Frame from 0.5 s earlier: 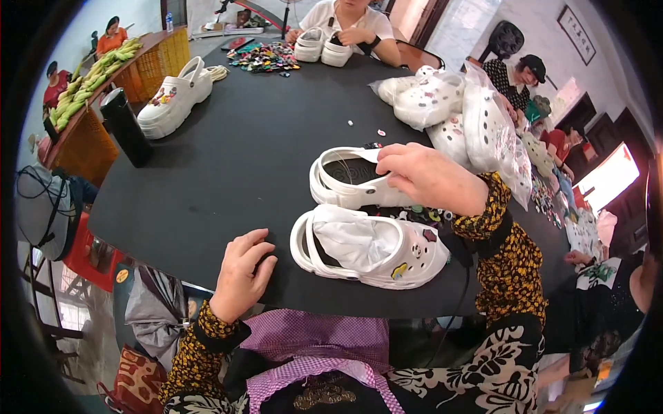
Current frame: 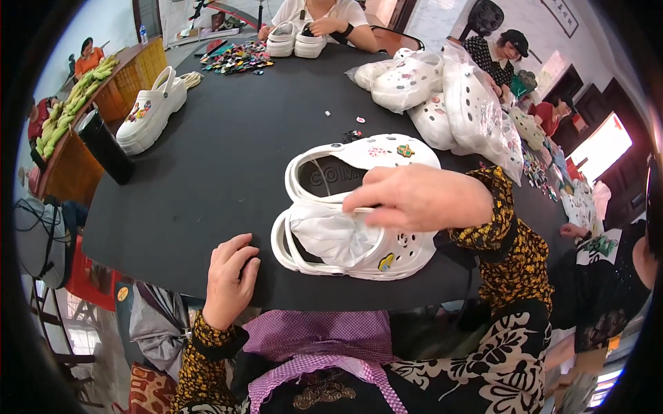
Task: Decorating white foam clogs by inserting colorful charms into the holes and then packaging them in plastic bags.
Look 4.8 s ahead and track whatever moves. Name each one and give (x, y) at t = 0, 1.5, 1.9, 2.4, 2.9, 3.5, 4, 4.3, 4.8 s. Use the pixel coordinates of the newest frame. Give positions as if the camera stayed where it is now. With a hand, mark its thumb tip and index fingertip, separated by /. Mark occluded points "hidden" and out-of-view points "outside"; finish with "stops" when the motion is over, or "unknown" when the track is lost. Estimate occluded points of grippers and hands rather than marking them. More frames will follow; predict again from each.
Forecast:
white clog with yellow charm and stuffing: (357, 243) (514, 205) (521, 206) (521, 206) (521, 206) (521, 206) (521, 206) hidden hidden
white clog with green charm: (363, 166) (554, 205) (545, 224) stops
bagged pair of white clogs: (480, 112) (480, 112) (480, 112) (480, 112) (480, 112) (488, 129) (485, 171) (464, 174) (461, 177)
left hand: (255, 261)/(255, 250) (243, 255)/(246, 248) stops
right hand: (376, 218)/(357, 207) (519, 181)/(523, 176) (464, 143)/(471, 127) (453, 134)/(462, 111) (460, 136)/(465, 112) (482, 149)/(478, 134) (451, 198)/(444, 187) (493, 149)/(490, 142) (487, 163)/(489, 157)

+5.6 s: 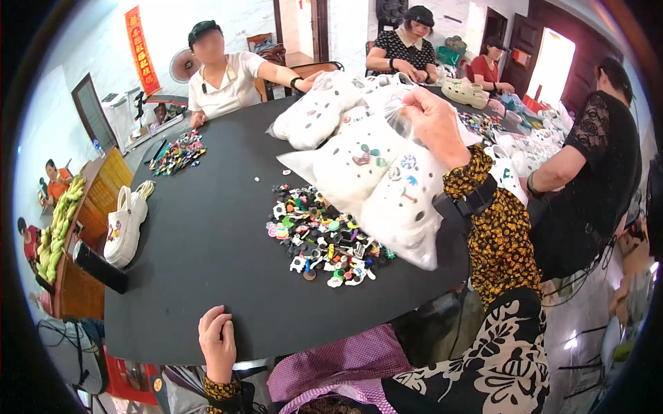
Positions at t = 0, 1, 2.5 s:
bagged pair of white clogs: (378, 178) (217, 290) (220, 289)
left hand: (227, 323)/(227, 318) (203, 332)/(188, 309) (221, 343)/(195, 323)
right hand: (404, 109)/(406, 105) (250, 225)/(248, 224) (286, 255)/(289, 257)

